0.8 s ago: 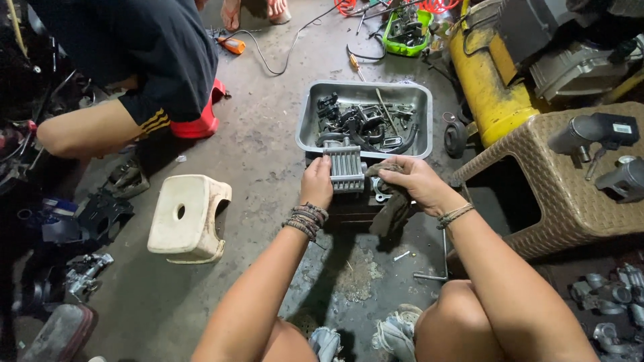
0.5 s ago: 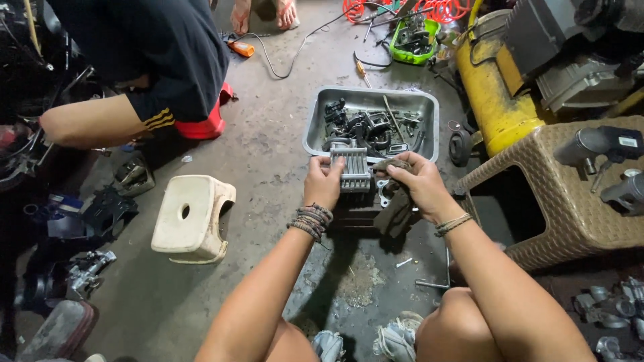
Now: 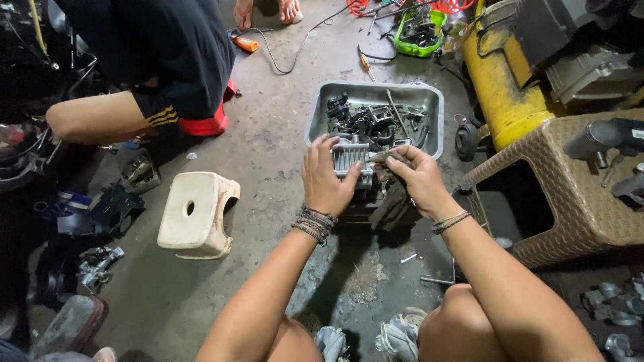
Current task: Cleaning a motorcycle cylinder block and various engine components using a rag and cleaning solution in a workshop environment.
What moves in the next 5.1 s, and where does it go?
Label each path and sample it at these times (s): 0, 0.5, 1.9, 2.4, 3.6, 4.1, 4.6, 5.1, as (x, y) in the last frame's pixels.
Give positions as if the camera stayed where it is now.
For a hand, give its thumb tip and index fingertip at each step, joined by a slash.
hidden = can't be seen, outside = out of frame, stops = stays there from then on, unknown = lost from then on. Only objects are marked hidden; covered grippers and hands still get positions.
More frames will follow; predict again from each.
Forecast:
dirty brown rag: (392, 193) (411, 206) (439, 201) (405, 208) (430, 191) (447, 183) (415, 212) (396, 213)
finned silver cylinder block: (352, 164) (366, 157) stops
left hand: (359, 163)/(338, 137) (361, 164)/(359, 174) (425, 201)/(423, 191) (393, 213)/(397, 204) (373, 196)/(377, 194) (361, 168)/(364, 171) (412, 185)/(416, 178) (372, 170)/(370, 160)
right hand: (387, 158)/(386, 152) (392, 184)/(393, 182) (456, 184)/(450, 174) (413, 184)/(403, 174) (520, 146)/(518, 146) (562, 150)/(562, 152) (467, 177)/(483, 130) (409, 181)/(404, 171)

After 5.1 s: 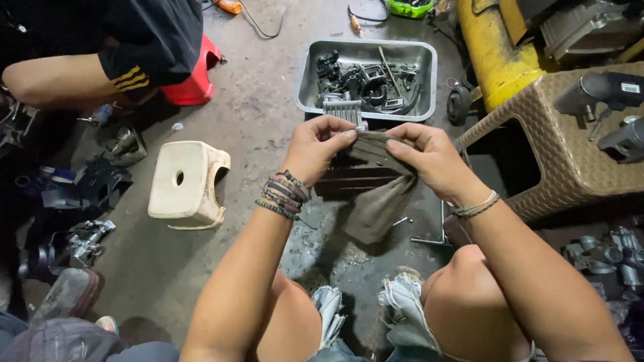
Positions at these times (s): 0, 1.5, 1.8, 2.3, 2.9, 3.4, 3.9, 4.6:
dirty brown rag: (378, 179) (392, 166) (390, 163) (381, 161) (380, 164) (378, 165) (376, 167) (373, 168)
finned silver cylinder block: (343, 112) (340, 129) (336, 132) stops
left hand: (353, 136)/(351, 127) (336, 117)/(328, 110) (315, 121)/(301, 113) (316, 119)/(307, 112) (327, 133)/(308, 110) (328, 132)/(303, 106) (328, 133)/(307, 110) (318, 125)/(299, 108)
right hand: (390, 146)/(386, 137) (380, 132)/(380, 125) (383, 124)/(378, 123) (378, 125)/(370, 123) (373, 128)/(375, 122) (366, 130)/(371, 123) (361, 134)/(369, 127) (368, 128)/(361, 126)

